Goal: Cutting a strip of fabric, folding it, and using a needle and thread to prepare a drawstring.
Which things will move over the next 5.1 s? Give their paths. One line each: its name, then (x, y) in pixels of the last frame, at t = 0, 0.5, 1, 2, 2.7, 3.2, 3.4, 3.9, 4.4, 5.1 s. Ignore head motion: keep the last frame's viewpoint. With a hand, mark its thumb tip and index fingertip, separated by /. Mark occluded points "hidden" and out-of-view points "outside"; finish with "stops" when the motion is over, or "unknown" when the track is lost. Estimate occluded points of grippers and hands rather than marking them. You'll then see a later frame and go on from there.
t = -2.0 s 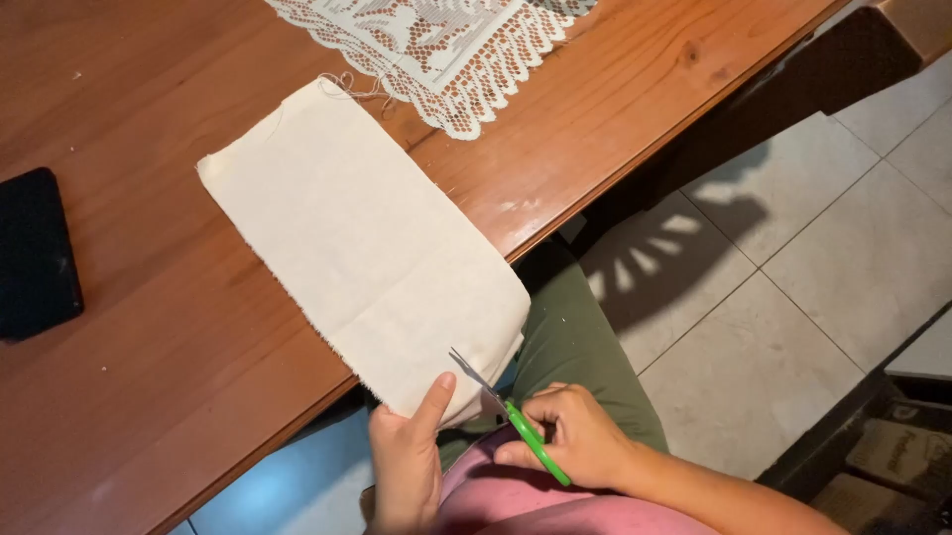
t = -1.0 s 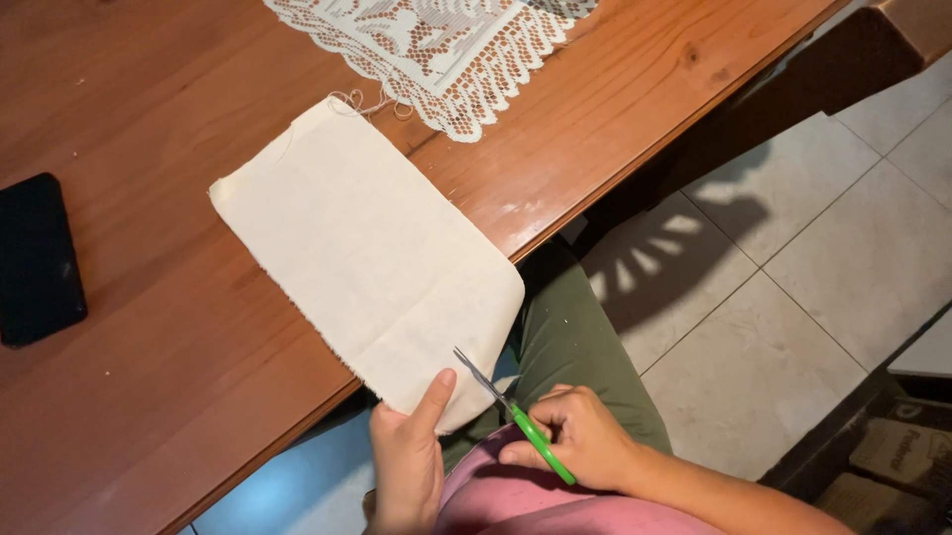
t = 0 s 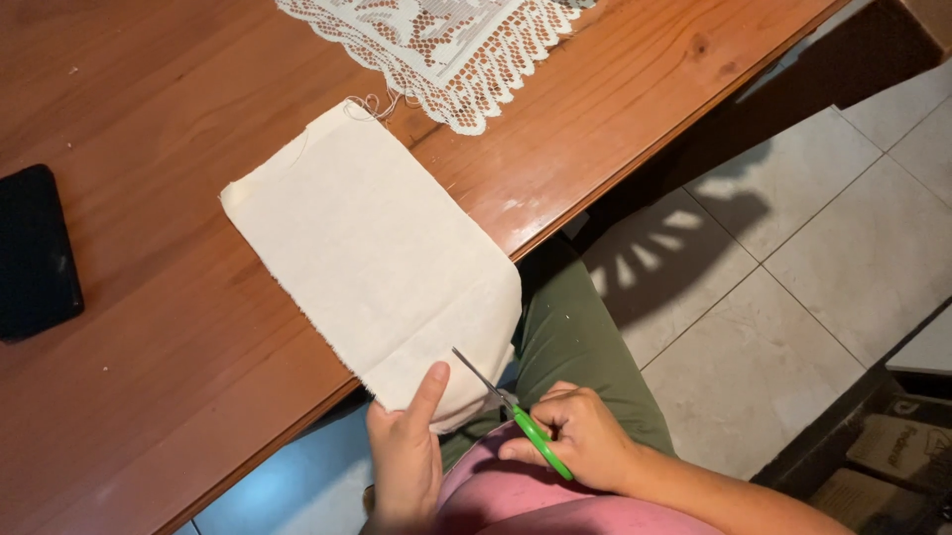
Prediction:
cream fabric strip: (406, 253) (411, 259) (418, 267) (424, 273) (430, 277) (429, 283) (428, 285) (434, 290) stops
cream fabric strip with frayed edge: (335, 299) (338, 306) (345, 311) (356, 318) (361, 325) (365, 328) (363, 330) (366, 336) (370, 345) (376, 347)
left hand: (440, 367)/(425, 336) (448, 370)/(432, 344) (428, 386)/(421, 371) (462, 382)/(453, 358) (447, 374)/(429, 344) (455, 382)/(442, 356) (421, 363)/(406, 337) (436, 369)/(418, 339) (445, 381)/(431, 353) (432, 367)/(417, 337)

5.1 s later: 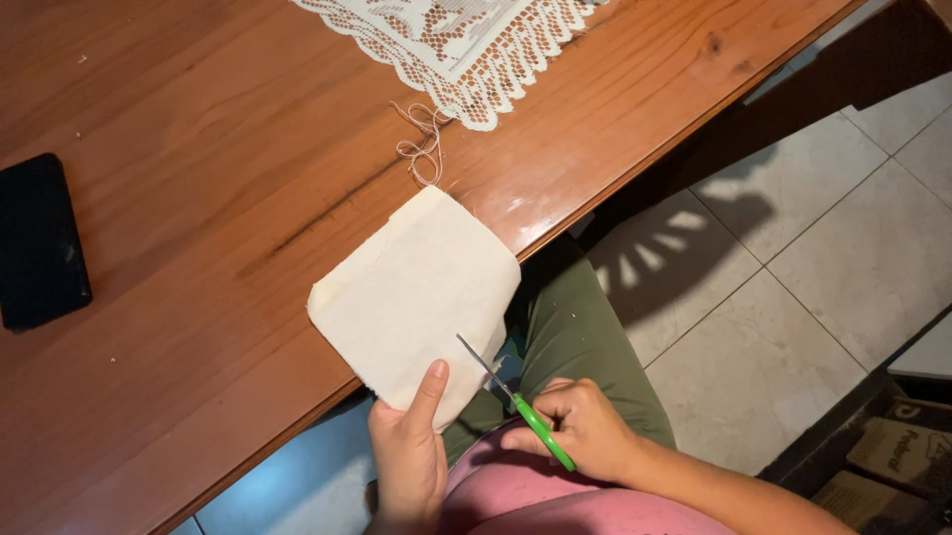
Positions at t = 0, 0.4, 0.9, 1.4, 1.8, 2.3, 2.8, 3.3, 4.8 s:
green-handled scissors: (519, 403) (520, 400) (522, 407) (519, 402) (520, 399) (518, 401) (530, 401) (537, 424) (538, 439)
cream fabric strip: (443, 294) (451, 298) (467, 303) (466, 306) (464, 303) (465, 310) (473, 314) (472, 350) (493, 376)
cream fabric strip with frayed edge: (384, 345) (391, 348) (402, 351) (405, 356) (404, 354) (407, 360) (408, 361) (430, 449) (463, 483)
left hand: (440, 365)/(424, 334) (448, 374)/(436, 348) (449, 362)/(433, 331) (455, 373)/(444, 342) (439, 358)/(421, 321) (443, 371)/(431, 339) (358, 397)/(371, 309) (440, 416)/(478, 386) (464, 468)/(507, 419)
right hand: (503, 441)/(565, 434) (503, 439)/(563, 429) (501, 452)/(563, 430) (499, 439)/(562, 427) (503, 442)/(563, 428) (500, 443)/(562, 426) (518, 452)/(574, 421) (539, 502)/(587, 444) (550, 514)/(596, 450)

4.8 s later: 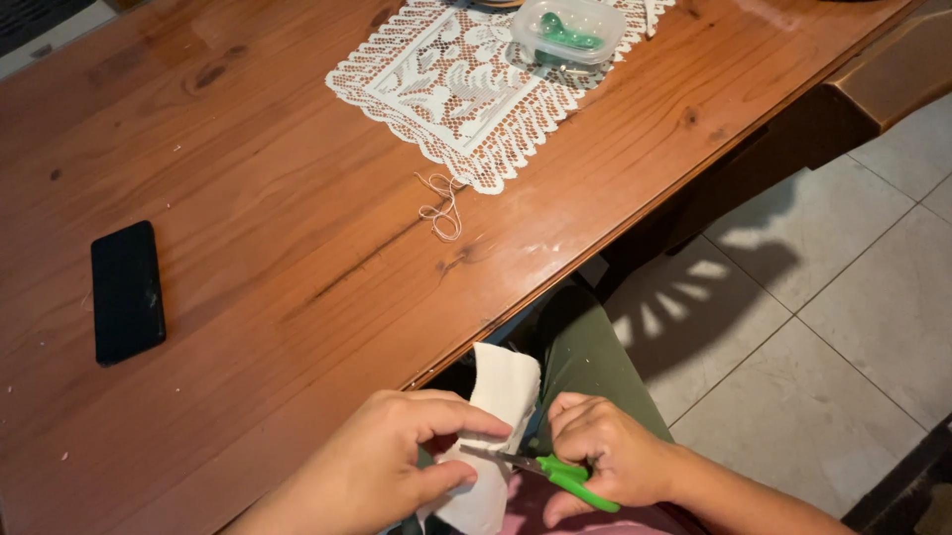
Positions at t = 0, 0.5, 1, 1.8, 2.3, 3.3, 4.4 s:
green-handled scissors: (547, 470) (553, 486) (605, 459) (538, 159) (532, 113) stops
cream fabric strip: (500, 401) (538, 422) (454, 377) (356, 218) (348, 191) (348, 191) (384, 225)
cream fabric strip with frayed edge: (473, 502) (490, 514) (381, 465) (268, 304) (142, 170) stops
left hand: (469, 477)/(507, 433) (509, 514)/(547, 455) (328, 429)/(398, 384) (193, 172)/(188, 101) (408, 399)/(399, 307) (440, 332)/(398, 262) (357, 274)/(335, 190)
right hand: (548, 525)/(593, 471) (544, 529)/(559, 496) (645, 509)/(605, 492) (546, 181)/(566, 157) (489, 163)/(475, 172) (458, 144)/(459, 138) (509, 332)/(479, 260)

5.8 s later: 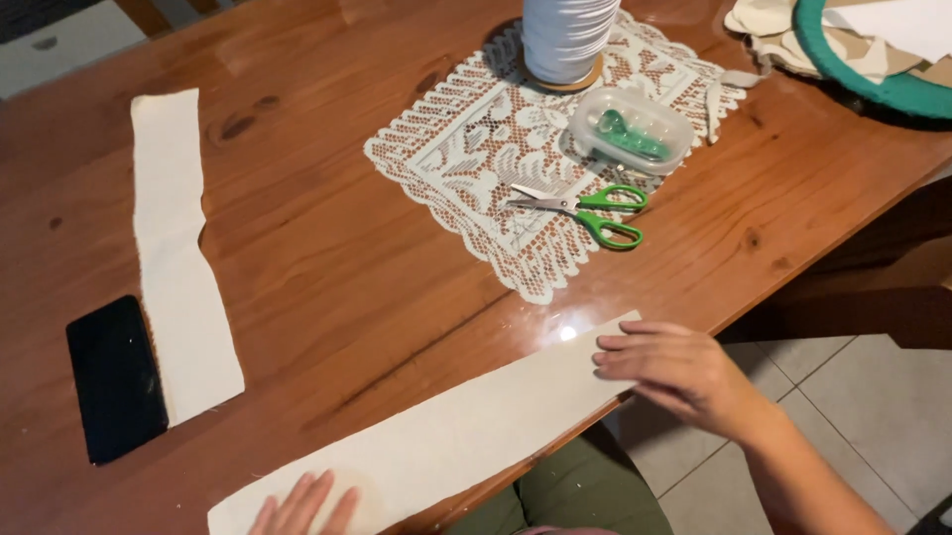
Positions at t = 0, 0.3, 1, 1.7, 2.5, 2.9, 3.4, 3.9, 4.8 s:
cream fabric strip: (439, 440) (436, 434) (439, 423) (454, 411) (442, 417) (444, 411) (439, 413) (438, 420) (444, 425)
left hand: outside/(355, 490) outside/(290, 520) (266, 490)/(241, 514) (300, 513)/(320, 469) outside/(392, 445) (482, 521)/(434, 430) (482, 530)/(442, 441) (416, 531)/(376, 471) outside/(265, 525)
right hand: (631, 385)/(600, 369) (613, 344)/(614, 344) (601, 336)/(614, 336) (590, 337)/(588, 322) (558, 432)/(524, 387) (534, 446)/(496, 407) (520, 438)/(473, 429) (555, 424)/(515, 410) (642, 350)/(648, 337)

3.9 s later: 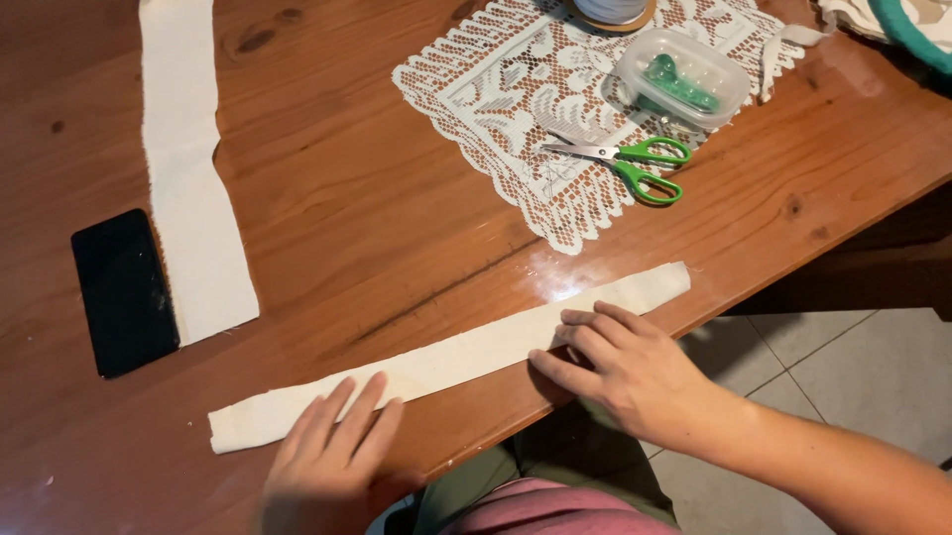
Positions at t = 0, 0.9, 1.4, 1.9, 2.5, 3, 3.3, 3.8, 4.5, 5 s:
cream fabric strip: (454, 360) (458, 368) (506, 418) (370, 268) (409, 305) (420, 357) (425, 338) (470, 374) (473, 376) (475, 385)
left hand: (428, 463)/(391, 402) (277, 501)/(271, 450) unknown
right hand: (578, 370)/(537, 353) (672, 303)/(682, 290) (580, 404)/(558, 390) (431, 387)/(410, 371) (484, 503)/(515, 504) (545, 442)/(557, 461) (612, 464)/(555, 396) (568, 429)/(595, 414) (552, 446)/(562, 444) (543, 466)/(579, 458)

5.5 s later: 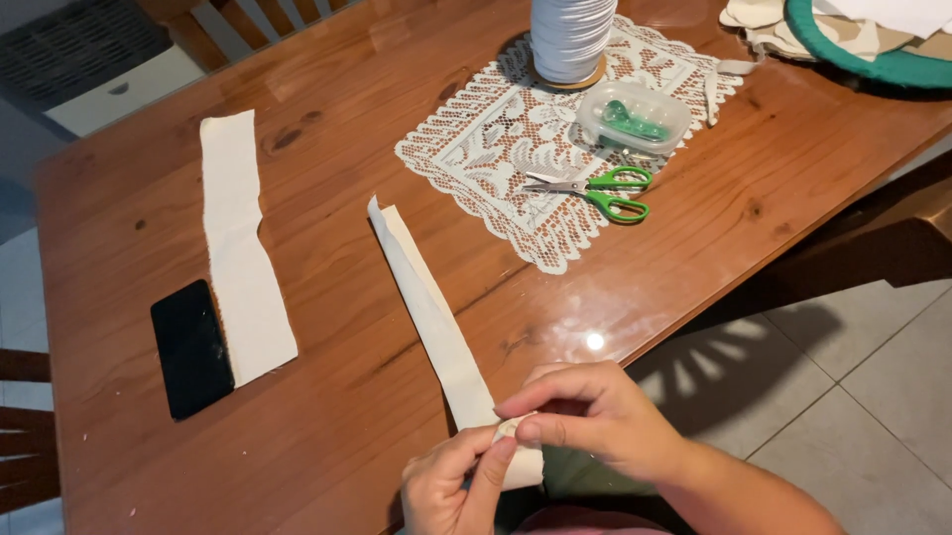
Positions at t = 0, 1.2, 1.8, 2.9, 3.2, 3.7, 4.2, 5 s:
cream fabric strip: (460, 374) (458, 385) (454, 387) (472, 375) (496, 360) (498, 363) (500, 367) (492, 360)
left hand: (510, 441)/(521, 430) (525, 462)/(529, 476) (514, 448)/(519, 454) (488, 438)/(510, 439) (456, 433)/(483, 455) (476, 438)/(505, 459) (463, 445)/(492, 467) (492, 441)/(501, 440)
right hand: (520, 434)/(503, 417) (549, 474)/(527, 459) (522, 436)/(523, 436) (515, 403)/(503, 415) (514, 401)/(497, 404) (506, 440)/(495, 427) (513, 407)/(506, 403) (492, 427)/(496, 427)

